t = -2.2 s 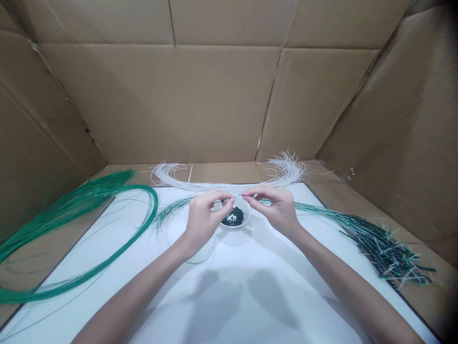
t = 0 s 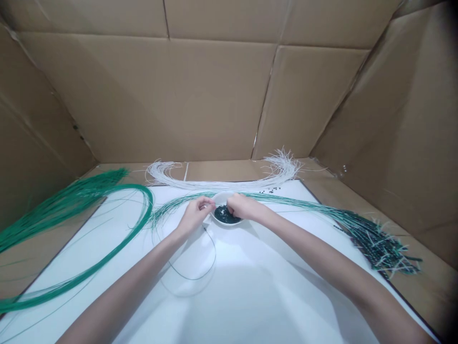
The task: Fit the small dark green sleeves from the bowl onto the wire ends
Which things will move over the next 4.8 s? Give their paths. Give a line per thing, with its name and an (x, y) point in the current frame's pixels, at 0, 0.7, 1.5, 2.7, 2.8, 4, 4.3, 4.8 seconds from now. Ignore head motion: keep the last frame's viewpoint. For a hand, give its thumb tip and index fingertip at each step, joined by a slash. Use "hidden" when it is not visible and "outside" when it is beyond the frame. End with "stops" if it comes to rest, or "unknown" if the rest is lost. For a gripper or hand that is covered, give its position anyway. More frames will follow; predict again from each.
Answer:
left hand: (216, 205)/(215, 204) (220, 207)/(219, 205) (221, 209)/(223, 206) (221, 209)/(224, 206) (221, 209)/(224, 206) (222, 210)/(224, 207) (219, 208)/(221, 207) (217, 207)/(219, 208)
right hand: (235, 211)/(231, 215) (230, 207)/(228, 206) (231, 205)/(229, 201) (231, 206)/(229, 203) (231, 207)/(228, 203) (229, 207)/(226, 208) (233, 202)/(232, 204) (232, 204)/(230, 204)

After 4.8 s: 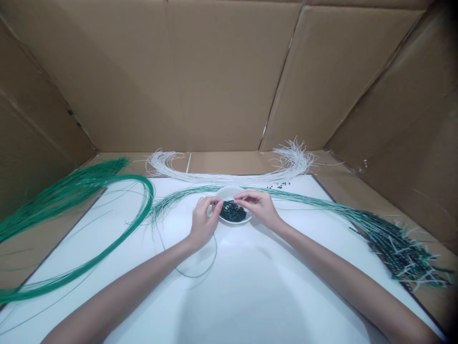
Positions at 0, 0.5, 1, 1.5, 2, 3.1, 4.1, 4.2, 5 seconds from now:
left hand: (220, 203)/(222, 204) (219, 204)/(221, 205) (219, 204)/(220, 205) (220, 205)/(221, 205) (221, 205)/(222, 206) (225, 209)/(227, 209) (217, 204)/(217, 199) (216, 203)/(216, 197) (219, 203)/(222, 205)
right hand: (237, 201)/(235, 200) (237, 201)/(235, 197) (237, 201)/(235, 201) (236, 203)/(234, 201) (237, 202)/(235, 202) (234, 207)/(232, 205) (234, 210)/(228, 186) (238, 215)/(229, 200) (237, 214)/(237, 219)

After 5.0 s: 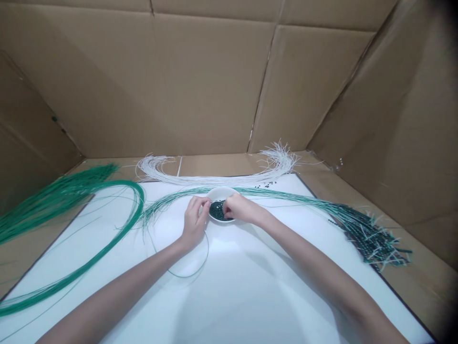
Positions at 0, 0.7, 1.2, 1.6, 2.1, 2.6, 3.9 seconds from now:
right hand: (227, 214)/(227, 219) (232, 207)/(230, 209) (227, 202)/(225, 200) (226, 204)/(224, 200) (226, 204)/(223, 201) (226, 204)/(222, 203) (221, 207)/(217, 205)

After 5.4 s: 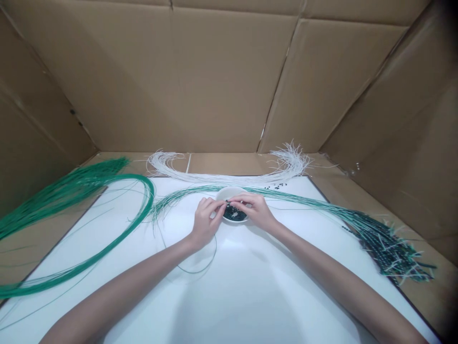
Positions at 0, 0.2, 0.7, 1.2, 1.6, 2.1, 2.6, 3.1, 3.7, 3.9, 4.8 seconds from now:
left hand: (225, 207)/(228, 206) (225, 207)/(228, 206) (225, 208)/(228, 207) (213, 203)/(215, 196) (217, 206)/(217, 201) (212, 182)/(215, 183) (222, 194)/(223, 191) (230, 204)/(229, 208) (222, 202)/(222, 205) stops
right hand: (233, 204)/(228, 203) (233, 204)/(228, 203) (231, 205)/(226, 205) (235, 202)/(233, 203) (232, 205)/(230, 205) (238, 196)/(237, 198) (237, 197)/(237, 199) (233, 204)/(230, 206) (239, 198)/(238, 200) (239, 198)/(238, 200) (234, 204)/(232, 192)

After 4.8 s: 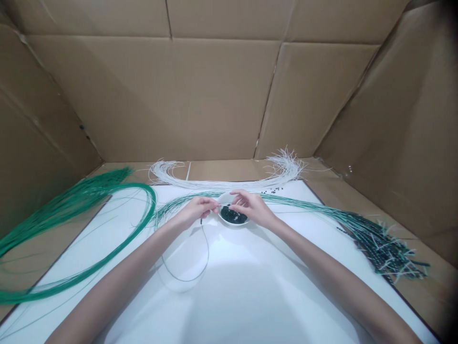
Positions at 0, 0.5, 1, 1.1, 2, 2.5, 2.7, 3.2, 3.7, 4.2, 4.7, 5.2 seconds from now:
single thin green wire: (199, 276) (203, 271) (204, 270) (205, 270) (203, 269) (205, 268) stops
left hand: (221, 205)/(221, 208) (213, 198)/(213, 199) (215, 194)/(218, 199) (215, 194)/(217, 200) (222, 200)/(226, 204) (220, 198)/(224, 202) (221, 198)/(224, 200) (222, 199)/(226, 200) stops
right hand: (232, 209)/(230, 197) (232, 221)/(226, 216) (237, 216)/(234, 222) (238, 216)/(233, 220) (232, 199)/(232, 193) (237, 197)/(235, 193) stops

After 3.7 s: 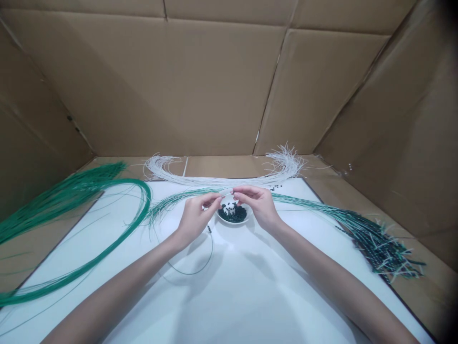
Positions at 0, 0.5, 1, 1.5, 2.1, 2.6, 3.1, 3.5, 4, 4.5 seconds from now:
right hand: (236, 195)/(233, 191) (235, 195)/(232, 192) (236, 195)/(233, 191) (236, 195)/(232, 191) (236, 195)/(233, 191) (236, 194)/(233, 190) (235, 196)/(231, 193) (235, 195)/(232, 196) (234, 196)/(231, 197) (233, 198)/(230, 200)

